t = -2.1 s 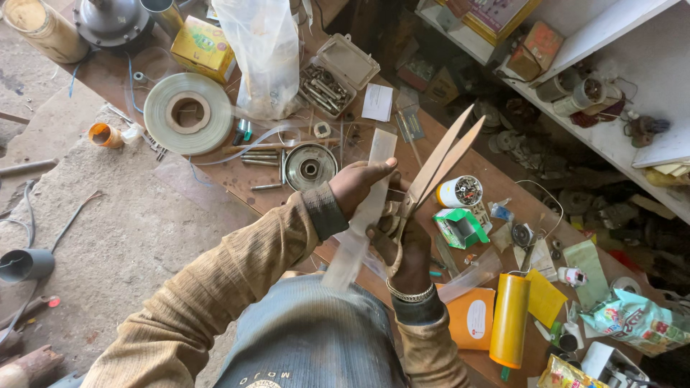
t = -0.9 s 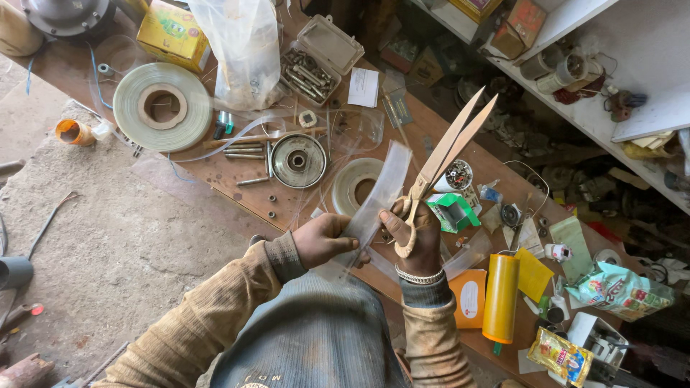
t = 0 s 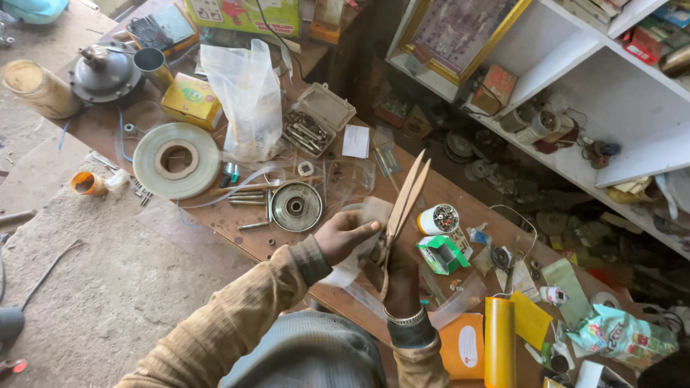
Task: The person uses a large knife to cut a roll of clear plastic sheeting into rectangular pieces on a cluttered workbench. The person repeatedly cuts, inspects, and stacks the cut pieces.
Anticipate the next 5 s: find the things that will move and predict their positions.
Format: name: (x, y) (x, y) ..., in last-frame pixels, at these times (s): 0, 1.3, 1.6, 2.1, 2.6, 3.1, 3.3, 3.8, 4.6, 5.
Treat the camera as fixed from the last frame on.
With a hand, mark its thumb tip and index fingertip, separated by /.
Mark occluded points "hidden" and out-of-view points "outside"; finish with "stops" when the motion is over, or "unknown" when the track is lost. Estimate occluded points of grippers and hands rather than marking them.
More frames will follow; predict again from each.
large metal scissors: (391, 230) (380, 241) (384, 242) (384, 242) (384, 242) (384, 242) (384, 242) (383, 241) (372, 286) (373, 284)
clear plastic strip: (361, 235) (364, 259) (369, 306) (397, 227) (388, 226) (348, 247) (348, 243) (338, 237) (353, 217) (354, 217)
left hand: (372, 227)/(379, 224) (365, 262)/(377, 246) (358, 295)/(388, 294) (360, 308)/(368, 291) (350, 294)/(340, 278) (343, 291)/(350, 277) (341, 289)/(348, 274) (335, 270)/(341, 255) (351, 249)/(358, 233) (353, 253)/(361, 236)
right hand: (364, 260)/(371, 255) (379, 247)/(353, 260) (371, 268)/(355, 264) (386, 254)/(370, 250) (372, 257)/(359, 258) (354, 256)/(341, 257) (358, 254)/(349, 256) (384, 270)/(392, 261) (375, 324)/(371, 333) (372, 314)/(368, 322)

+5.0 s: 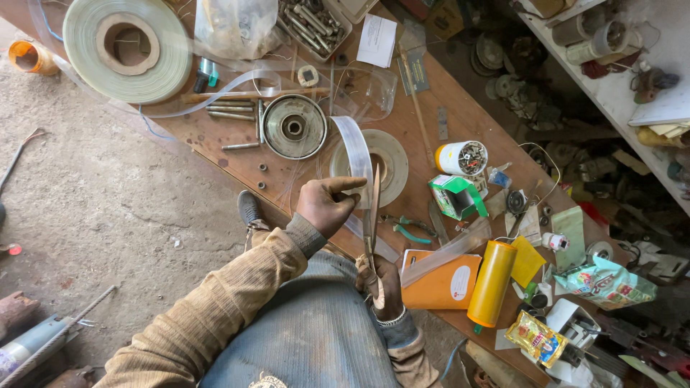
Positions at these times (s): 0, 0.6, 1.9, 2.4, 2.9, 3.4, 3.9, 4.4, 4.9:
clear plastic strip: (358, 154) (359, 158) (360, 160) (360, 157) (357, 162) (359, 164) (363, 170) (363, 175) (361, 178)
left hand: (351, 199)/(364, 179) (354, 200)/(364, 181) (357, 201)/(366, 184) (358, 203)/(364, 185) (350, 177)/(348, 180) (356, 188)/(356, 188) (357, 194)/(357, 195) (358, 203)/(357, 203) (357, 210)/(355, 211)
right hand: (365, 265)/(357, 267) (365, 267)/(357, 269) (357, 269)/(358, 283) (354, 267)/(358, 285) (351, 268)/(354, 285) (353, 272)/(353, 287) (351, 269)/(351, 286) (357, 269)/(349, 280) (360, 269)/(352, 281)

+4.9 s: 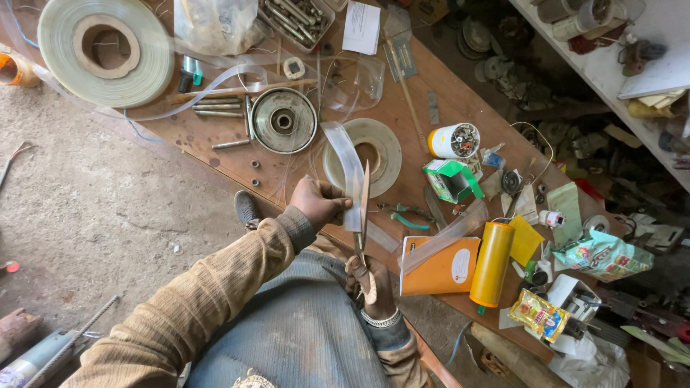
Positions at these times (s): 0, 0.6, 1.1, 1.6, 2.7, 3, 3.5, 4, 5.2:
clear plastic strip: (351, 170) (341, 177) (337, 180) (341, 183) (343, 191) (343, 191) (348, 196) (346, 208) (351, 196)
left hand: (349, 203)/(347, 204) (342, 211)/(340, 213) (338, 218)/(336, 219) (341, 225)/(337, 227) (343, 204)/(341, 207) (345, 205)/(343, 209) (347, 213)/(344, 218) (349, 178)/(343, 187) (348, 190)/(347, 192)
right hand: (355, 262)/(348, 275) (346, 261)/(343, 279) (344, 260)/(344, 277) (348, 256)/(340, 271) (342, 259)/(339, 277) (343, 257)/(339, 275) stops

